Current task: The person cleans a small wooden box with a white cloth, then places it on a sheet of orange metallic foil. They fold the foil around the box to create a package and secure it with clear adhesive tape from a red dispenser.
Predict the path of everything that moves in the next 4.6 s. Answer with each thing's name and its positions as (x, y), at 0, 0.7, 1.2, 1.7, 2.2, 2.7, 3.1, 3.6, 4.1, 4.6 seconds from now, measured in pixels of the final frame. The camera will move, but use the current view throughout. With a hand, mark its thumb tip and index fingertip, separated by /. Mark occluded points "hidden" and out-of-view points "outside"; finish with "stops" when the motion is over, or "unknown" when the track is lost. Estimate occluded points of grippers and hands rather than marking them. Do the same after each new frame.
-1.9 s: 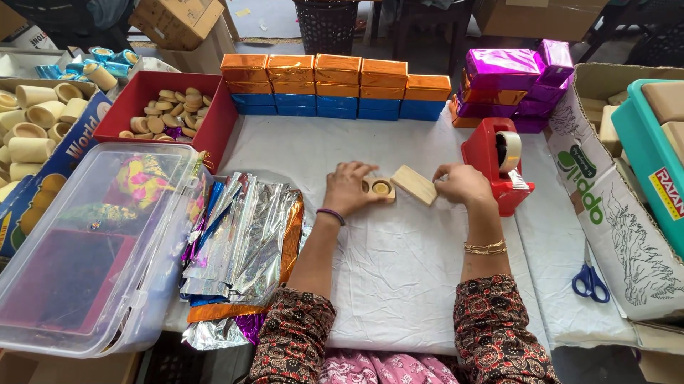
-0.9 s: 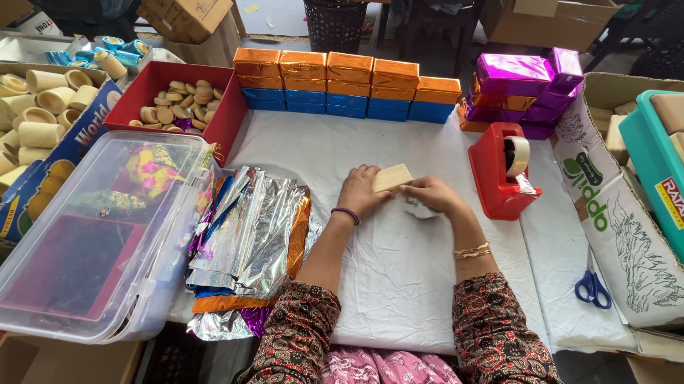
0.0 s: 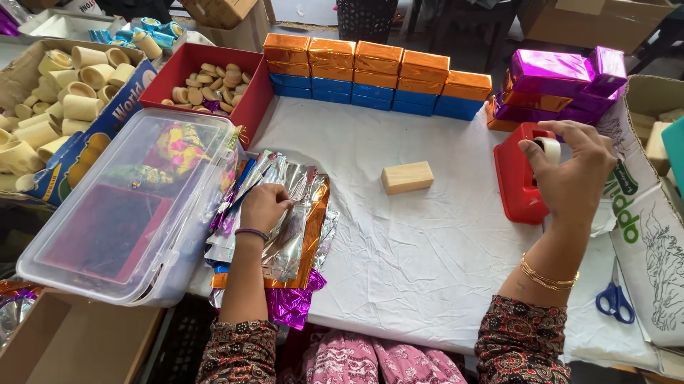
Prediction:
small wooden box with swivel lid: (407, 177) (403, 180) (410, 179) (415, 179) (449, 141) (403, 177) (401, 179) (407, 176) (407, 178) (411, 172)
orange and silver foil sheet: (296, 229) (266, 195) (373, 177) (379, 187) (412, 179) (407, 174) (408, 175) (407, 179) (406, 179) (413, 165)
left hand: (292, 204)/(286, 200) (267, 171)/(267, 176) (375, 173)/(356, 157) (363, 165)/(347, 136) (429, 192)/(413, 161) (372, 158)/(377, 144) (388, 196)/(393, 167) (395, 193)/(398, 161) (398, 197)/(398, 165) (399, 186)/(400, 168)
right hand: (526, 148)/(542, 131) (389, 174)/(388, 166) (391, 167)/(390, 156) (405, 200)/(413, 154) (445, 159)/(461, 139) (410, 193)/(415, 167) (424, 178)/(431, 156) (431, 186)/(427, 161) (423, 216)/(427, 198) (442, 169)/(440, 157)

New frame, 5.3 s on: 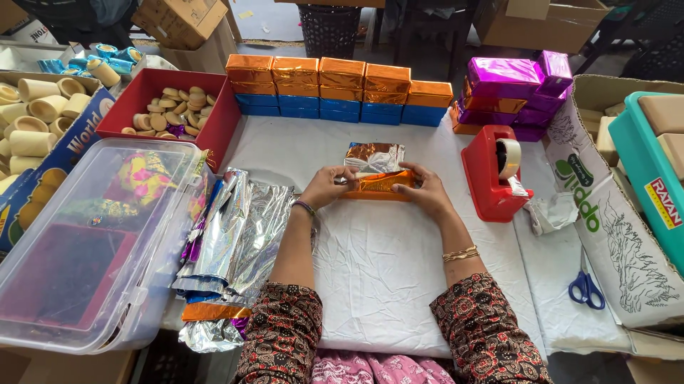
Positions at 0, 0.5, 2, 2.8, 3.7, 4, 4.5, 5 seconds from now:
orange and silver foil sheet: (376, 177) (374, 186) (373, 187) (373, 188) (370, 190) (370, 190) (377, 191) (370, 193)
left hand: (356, 186)/(352, 185) (354, 179)/(350, 176) (354, 178)/(353, 177) (359, 185)/(357, 187) (357, 182)/(352, 183) (360, 184)/(358, 172) (369, 213)/(368, 191) (358, 218)/(350, 192)
right hand: (392, 189)/(398, 165) (398, 184)/(397, 183) (391, 185)/(390, 187) (391, 185)/(392, 187) (389, 184)/(393, 187) (388, 185)/(392, 186) (395, 183)/(402, 172) (382, 221)/(383, 188)

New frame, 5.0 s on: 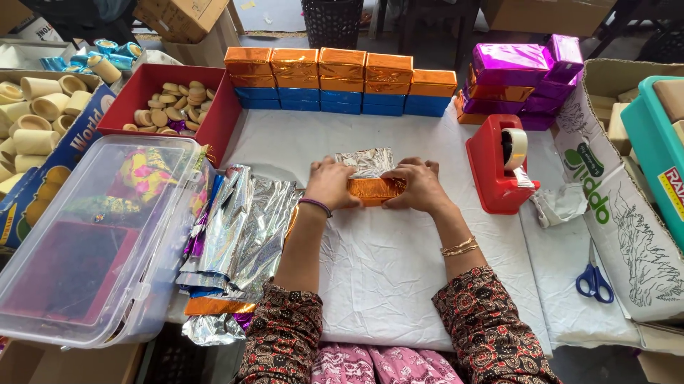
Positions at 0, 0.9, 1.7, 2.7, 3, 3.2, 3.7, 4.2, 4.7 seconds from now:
piece of clear tape: hidden (521, 176) (522, 183) (384, 182) (382, 185) (379, 185) (381, 186) (385, 186) hidden
left hand: (360, 208)/(351, 182) (370, 205)/(367, 181) (370, 204)/(367, 180) (368, 210)/(373, 184) (367, 210)/(373, 186) (368, 210)/(373, 185) (363, 207)/(376, 182) (363, 209)/(376, 185) (369, 206)/(360, 178)
right hand: (384, 211)/(385, 178) (529, 181)/(533, 178) (527, 187)/(547, 167) (387, 176)/(384, 172) (383, 179)/(384, 179) (381, 184)/(381, 183) (381, 188)/(384, 162) (387, 178)/(388, 176) (379, 167)/(387, 150)

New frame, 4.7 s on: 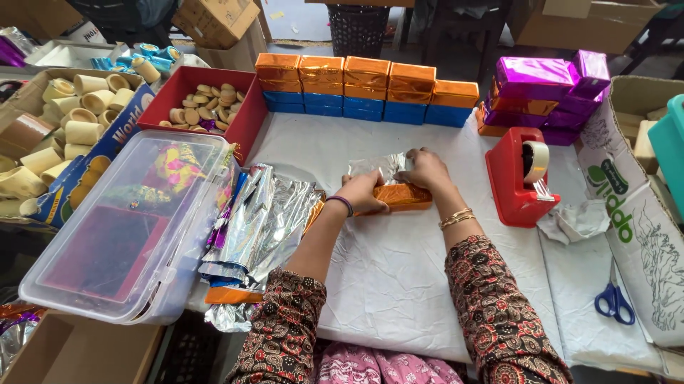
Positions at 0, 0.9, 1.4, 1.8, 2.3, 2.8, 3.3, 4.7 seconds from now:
orange and silver foil sheet: (389, 188) (398, 196) (392, 192) (397, 179) (397, 176) (402, 176) (403, 177) (396, 176)
piece of clear tape: hidden hidden hidden hidden hidden (542, 181) (551, 197) (391, 162)
left hand: (388, 212)/(381, 185) (380, 204)/(379, 192) (374, 196)/(380, 193) (375, 168)/(378, 169) (386, 180)/(386, 173) (384, 179)/(385, 174) (386, 181)/(387, 172) (387, 180)/(388, 161)
right hand: (400, 174)/(409, 158) (424, 191)/(420, 186) (412, 205)/(398, 184) (405, 183)/(403, 169) (405, 180)/(400, 170) (543, 182)/(553, 185) (564, 187)/(560, 189) (396, 162)/(397, 160)

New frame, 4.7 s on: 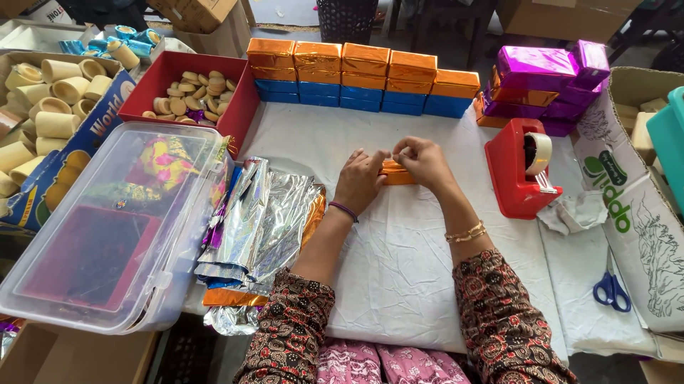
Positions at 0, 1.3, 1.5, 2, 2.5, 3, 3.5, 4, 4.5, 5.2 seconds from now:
orange and silver foil sheet: (395, 172) (399, 168) (399, 168) (399, 163) (394, 159) (386, 164) (392, 151) (381, 146) (391, 157) (396, 163)
left hand: (387, 176)/(387, 156) (388, 180)/(389, 148) (381, 179)/(385, 155) (393, 177)/(388, 143) (384, 158)/(383, 143) (381, 154)/(367, 127) (402, 169)/(392, 146) (397, 161)/(373, 150) (382, 153)/(376, 149) (389, 158)/(391, 150)
right hand: (395, 156)/(396, 155) (422, 144)/(433, 144) (437, 146)/(446, 143) (391, 177)/(403, 152) (392, 173)/(415, 149) (388, 176)/(407, 151) (386, 172)/(411, 158) (381, 180)/(402, 150) (390, 179)/(413, 151) (397, 179)/(413, 151)

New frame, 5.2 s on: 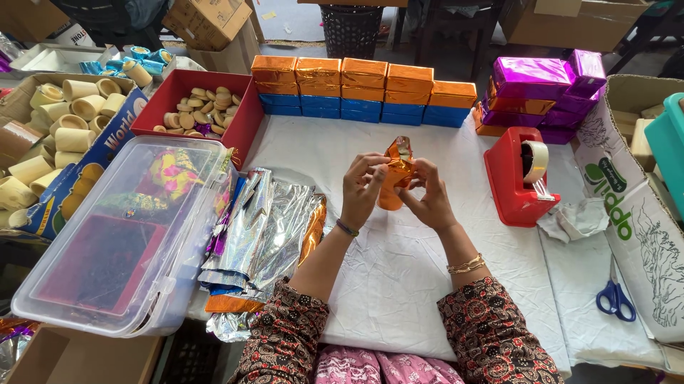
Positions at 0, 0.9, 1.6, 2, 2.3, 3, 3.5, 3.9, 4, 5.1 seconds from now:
orange and silver foil sheet: (394, 174) (389, 177) (392, 186) (395, 186) (395, 185) (396, 190) stops
left hand: (387, 168)/(389, 161) (385, 169)/(381, 164) (387, 177)/(373, 153) (391, 176)/(389, 172) (378, 169)/(378, 157) (391, 177)/(391, 174) (389, 181)/(395, 175) (392, 182)/(395, 169) (394, 183)/(398, 155) (399, 191)/(387, 147)
right hand: (396, 189)/(411, 162) (391, 192)/(401, 164) (402, 181)/(401, 173) (408, 175)/(405, 171) (409, 175)/(406, 171) (408, 176)/(408, 174) (409, 180)/(405, 176) (406, 183)/(406, 175) (405, 184)/(406, 170) (406, 178)/(406, 160)

